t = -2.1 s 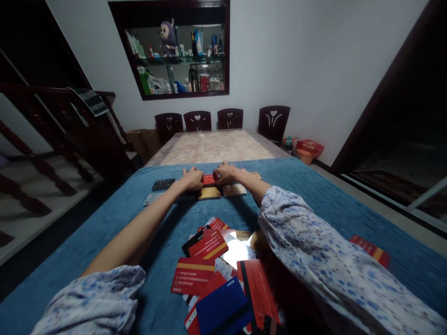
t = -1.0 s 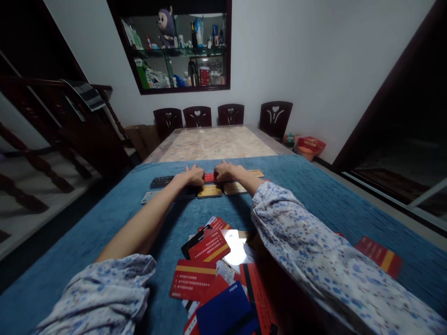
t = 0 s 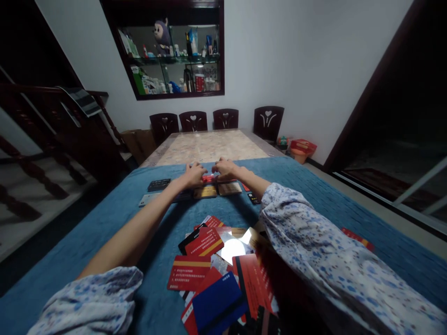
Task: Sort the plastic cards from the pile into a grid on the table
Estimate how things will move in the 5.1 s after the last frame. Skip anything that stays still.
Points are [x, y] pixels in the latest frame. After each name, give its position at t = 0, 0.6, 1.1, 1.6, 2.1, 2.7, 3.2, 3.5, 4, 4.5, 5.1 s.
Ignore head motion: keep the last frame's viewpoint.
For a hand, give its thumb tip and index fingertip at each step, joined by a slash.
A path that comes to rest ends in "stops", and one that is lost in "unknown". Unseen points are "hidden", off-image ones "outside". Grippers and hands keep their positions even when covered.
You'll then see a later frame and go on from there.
gold card with black stripe: hidden hidden hidden [338, 255] [338, 255] [333, 242] [335, 242] [334, 241] [332, 231] [327, 224] [326, 221]
left hand: [202, 180]/[207, 176] [223, 189]/[227, 192] [249, 204]/[257, 205] [286, 232]/[295, 237] [303, 239]/[302, 239] [300, 235]/[295, 235] [300, 234]/[297, 237] [299, 232]/[296, 235] [291, 215]/[298, 219] [285, 212]/[296, 205] [286, 212]/[293, 206]
right hand: [217, 179]/[213, 174] [240, 186]/[240, 187] [271, 200]/[270, 200] [300, 215]/[299, 216] [309, 223]/[306, 223] [310, 239]/[304, 228] [312, 235]/[308, 231] [314, 238]/[308, 229] [317, 222]/[304, 217] [314, 219]/[304, 204] [314, 217]/[303, 202]

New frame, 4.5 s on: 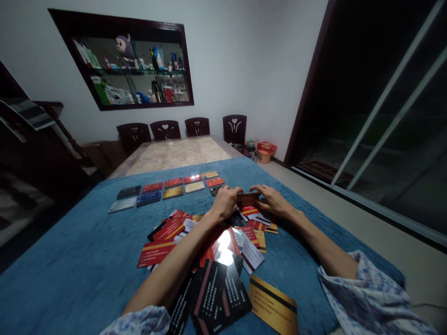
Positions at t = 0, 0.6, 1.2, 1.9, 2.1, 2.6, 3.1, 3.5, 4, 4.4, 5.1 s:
gold card with black stripe: [249, 199] [248, 197] [246, 196] [244, 194] [244, 194] [242, 194] [234, 190] [225, 181] [215, 173] [211, 170] [210, 173]
left hand: [234, 199]/[242, 193] [235, 199]/[240, 194] [232, 196]/[238, 192] [234, 202]/[236, 191] [235, 202]/[236, 192] [235, 203]/[234, 195] [225, 200]/[226, 193] [215, 193]/[217, 186] [206, 182]/[207, 178] [204, 178]/[205, 176] [204, 181]/[205, 180]
right hand: [255, 201]/[248, 192] [255, 200]/[248, 190] [252, 201]/[245, 188] [251, 200]/[245, 186] [251, 201]/[245, 187] [247, 202]/[243, 191] [241, 198]/[237, 190] [234, 188]/[230, 185] [223, 179]/[220, 176] [218, 176]/[216, 174] [216, 178]/[214, 176]

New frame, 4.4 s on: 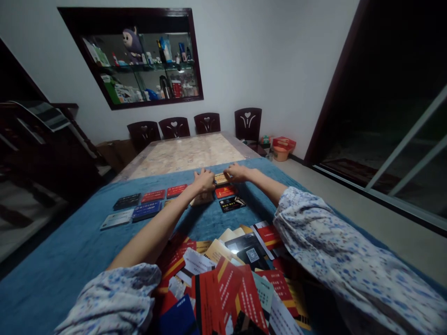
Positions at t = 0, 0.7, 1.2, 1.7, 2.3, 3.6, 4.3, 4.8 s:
red card with gold stripe: [270, 237] [270, 237] [270, 237] [270, 237] [270, 237] [276, 233] [277, 233] [272, 225]
left hand: [213, 186]/[214, 182] [213, 188]/[214, 186] [213, 188]/[214, 184] [217, 182]/[220, 182] [230, 192]/[234, 194] [273, 249]/[265, 244] [268, 241]/[264, 246] [262, 225]/[261, 235]
right hand: [230, 182]/[227, 179] [227, 184]/[225, 181] [227, 182]/[226, 180] [233, 179]/[229, 179] [247, 190]/[243, 192] [283, 241]/[275, 227] [283, 237]/[276, 231] [281, 220]/[276, 224]

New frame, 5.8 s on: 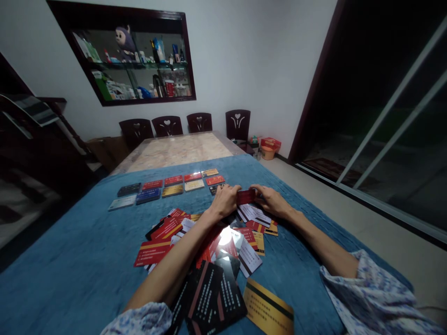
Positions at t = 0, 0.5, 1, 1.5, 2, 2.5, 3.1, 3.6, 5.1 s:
red card with gold stripe: [246, 196] [246, 196] [246, 195] [246, 196] [245, 198] [238, 199] [215, 197] [198, 198] [171, 183]
left hand: [235, 198]/[241, 191] [233, 199]/[239, 192] [237, 201]/[240, 191] [236, 202]/[238, 192] [236, 205]/[236, 200] [227, 205]/[230, 200] [206, 204]/[207, 199] [190, 206]/[191, 201] [167, 191]/[168, 188]
right hand: [256, 199]/[248, 190] [255, 200]/[246, 190] [253, 200]/[246, 187] [252, 201]/[247, 189] [251, 203]/[246, 192] [244, 205]/[239, 195] [224, 202]/[219, 194] [209, 202]/[205, 194] [185, 187]/[183, 182]

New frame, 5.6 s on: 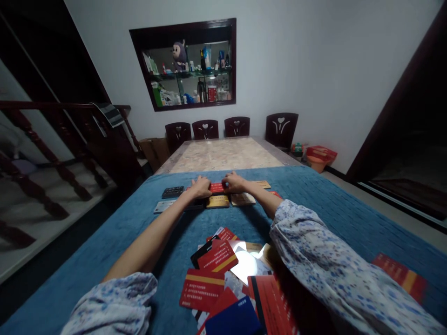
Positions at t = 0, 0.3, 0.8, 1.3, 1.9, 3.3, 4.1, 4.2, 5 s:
white card with black stripe: [347, 265] [347, 265] [347, 265] [347, 265] [347, 265] [347, 265] [332, 242] stops
left hand: [210, 194]/[209, 192] [209, 195]/[211, 193] [210, 194]/[212, 191] [211, 188]/[216, 183] [230, 198]/[234, 200] [315, 253]/[329, 256] [313, 239]/[313, 237] [313, 240]/[312, 238] [304, 228]/[313, 233]
right hand: [226, 192]/[224, 187] [225, 192]/[224, 188] [226, 192]/[223, 189] [229, 188]/[224, 182] [263, 195]/[260, 198] [331, 238]/[319, 237] [327, 253]/[320, 237] [327, 252]/[320, 237] [339, 236]/[327, 237]

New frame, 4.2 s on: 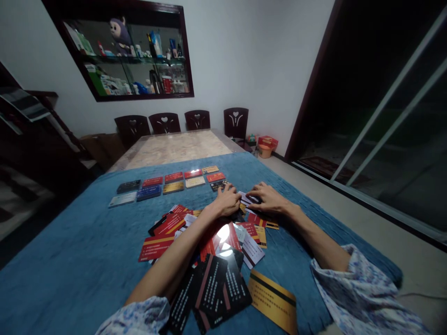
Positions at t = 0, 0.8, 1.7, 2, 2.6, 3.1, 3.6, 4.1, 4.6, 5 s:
white card with black stripe: [247, 199] [244, 197] [241, 192] [240, 190] [239, 189] [239, 188] [239, 188] [237, 191] [223, 197] [208, 199]
left hand: [239, 201]/[241, 201] [234, 195]/[240, 197] [227, 191]/[233, 186] [227, 194]/[232, 186] [227, 194]/[232, 186] [227, 196]/[231, 185] [227, 197]/[231, 188] [229, 200]/[228, 189] [210, 207]/[212, 197] [193, 210]/[197, 201]
right hand: [247, 207]/[246, 199] [251, 195]/[248, 197] [254, 191]/[246, 186] [251, 195]/[245, 185] [250, 195]/[243, 181] [248, 195]/[244, 181] [249, 195]/[244, 183] [245, 198]/[240, 187] [230, 203]/[225, 194] [216, 205]/[211, 195]

